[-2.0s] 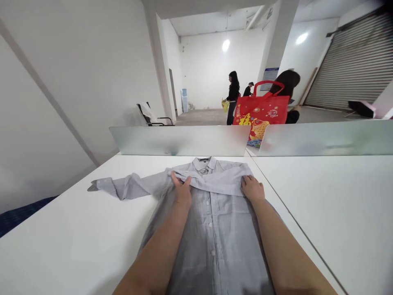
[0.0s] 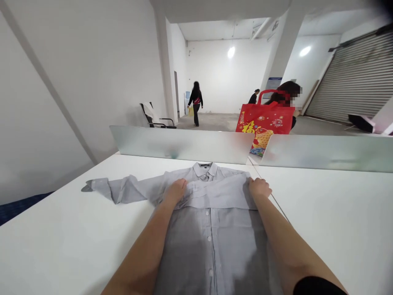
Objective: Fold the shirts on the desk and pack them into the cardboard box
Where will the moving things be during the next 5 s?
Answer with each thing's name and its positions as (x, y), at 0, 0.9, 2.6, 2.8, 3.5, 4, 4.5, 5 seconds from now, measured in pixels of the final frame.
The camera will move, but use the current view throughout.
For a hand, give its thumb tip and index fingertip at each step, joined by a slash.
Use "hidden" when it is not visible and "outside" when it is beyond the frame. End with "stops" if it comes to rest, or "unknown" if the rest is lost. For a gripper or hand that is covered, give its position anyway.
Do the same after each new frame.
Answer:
light gray button-up shirt: (209, 225) (210, 221) hidden (213, 234) (208, 230) stops
left hand: (186, 183)/(186, 187) (195, 189)/(195, 184) unknown
right hand: (251, 179)/(255, 182) (236, 179)/(238, 174) (206, 189)/(207, 182) (224, 181)/(222, 178) (257, 178)/(256, 182) (251, 192)/(254, 188) (251, 187)/(251, 185) (254, 192)/(257, 187)

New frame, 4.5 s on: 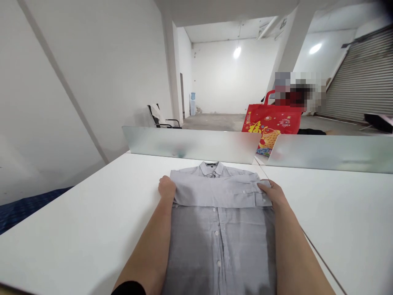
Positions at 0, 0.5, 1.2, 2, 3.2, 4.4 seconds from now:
light gray button-up shirt: (216, 225) (216, 227) (216, 231) (216, 228) (215, 228) (215, 236)
left hand: (168, 181)/(169, 180) (181, 177)/(182, 177) (166, 195)/(171, 188) (166, 200)/(169, 199) (165, 201)/(170, 199) (196, 196)/(193, 188)
right hand: (258, 186)/(258, 184) (261, 191)/(264, 186) (249, 184)/(251, 180) (239, 188)/(241, 186) (242, 190)/(240, 188) (242, 188)/(242, 184)

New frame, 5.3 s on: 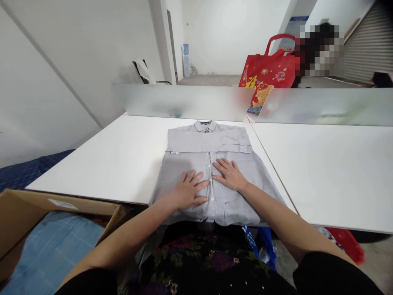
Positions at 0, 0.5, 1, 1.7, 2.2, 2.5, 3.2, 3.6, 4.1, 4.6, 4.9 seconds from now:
light gray button-up shirt: (209, 169) (209, 169) (210, 167) (211, 161) stops
left hand: (206, 199)/(208, 182) (165, 154)/(165, 149) (174, 138)/(174, 138) (195, 138)/(193, 134) (197, 137)/(197, 133) (211, 142)/(209, 137) (196, 137)/(193, 135) (192, 136)/(189, 134) (208, 143)/(209, 140) stops
right hand: (212, 177)/(212, 163) (254, 147)/(255, 146) (252, 142)/(253, 143) (232, 138)/(235, 136) (232, 138)/(235, 136) (215, 137)/(220, 135) (213, 139)/(214, 135) (211, 140)/(212, 136) (211, 140)/(212, 137) (211, 140)/(210, 137) (214, 138)/(216, 134)

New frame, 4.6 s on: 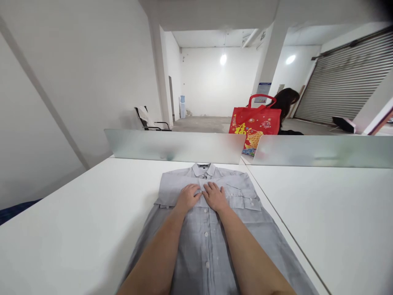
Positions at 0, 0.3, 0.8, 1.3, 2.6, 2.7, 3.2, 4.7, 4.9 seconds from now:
left hand: (200, 193)/(201, 189) (200, 193)/(201, 189) (199, 193)/(201, 188) (194, 192)/(201, 188) (192, 189)/(184, 184) (192, 189)/(184, 184) (192, 189)/(184, 185) (185, 186)/(176, 181) (180, 182)/(172, 176)
right hand: (204, 191)/(203, 185) (207, 188)/(209, 182) (206, 190)/(206, 184) (212, 189)/(214, 184) (258, 188)/(255, 186) (253, 191)/(252, 190) (250, 188)/(250, 188) (227, 188)/(229, 182) (227, 188)/(229, 182)

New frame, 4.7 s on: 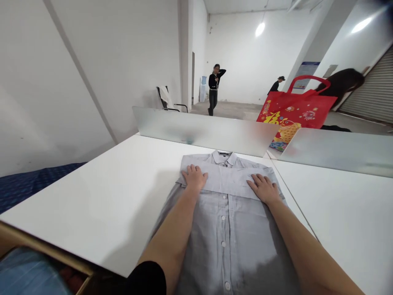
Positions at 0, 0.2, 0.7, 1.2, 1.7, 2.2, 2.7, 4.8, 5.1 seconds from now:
light gray button-up shirt: (223, 213) (223, 213) (223, 213) (223, 213) (223, 213) (219, 214) (218, 214) (220, 220) (222, 225)
left hand: (205, 172)/(197, 166) (201, 168)/(193, 160) (201, 169)/(200, 162) (205, 259)/(212, 244) (218, 287)/(227, 274) (216, 263)/(221, 260) (216, 261)/(222, 258) outside/(128, 291) outside
right hand: (249, 181)/(251, 176) (249, 181)/(251, 176) (249, 182)/(251, 176) (237, 225)/(233, 211) outside/(238, 286) outside outside outside outside

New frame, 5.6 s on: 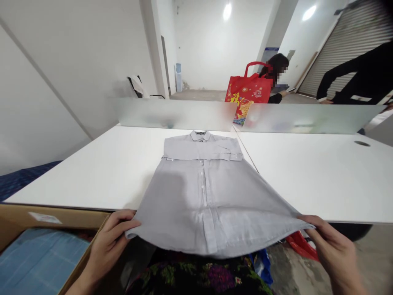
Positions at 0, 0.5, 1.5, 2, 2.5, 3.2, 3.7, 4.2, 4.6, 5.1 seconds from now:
light gray button-up shirt: (204, 184) (205, 165) (203, 163) (203, 163) (203, 162) (203, 166) stops
left hand: (132, 229)/(138, 225) (133, 157)/(136, 159) (165, 140)/(165, 142) (167, 140)/(166, 142) unknown
right hand: (304, 226)/(301, 221) (285, 153)/(284, 153) (241, 142)/(240, 144) (238, 141)/(238, 144) (244, 154)/(249, 160) (259, 175)/(259, 179) (206, 168)/(206, 159) (231, 156)/(234, 153) (207, 151)/(209, 146) (226, 148)/(229, 145)

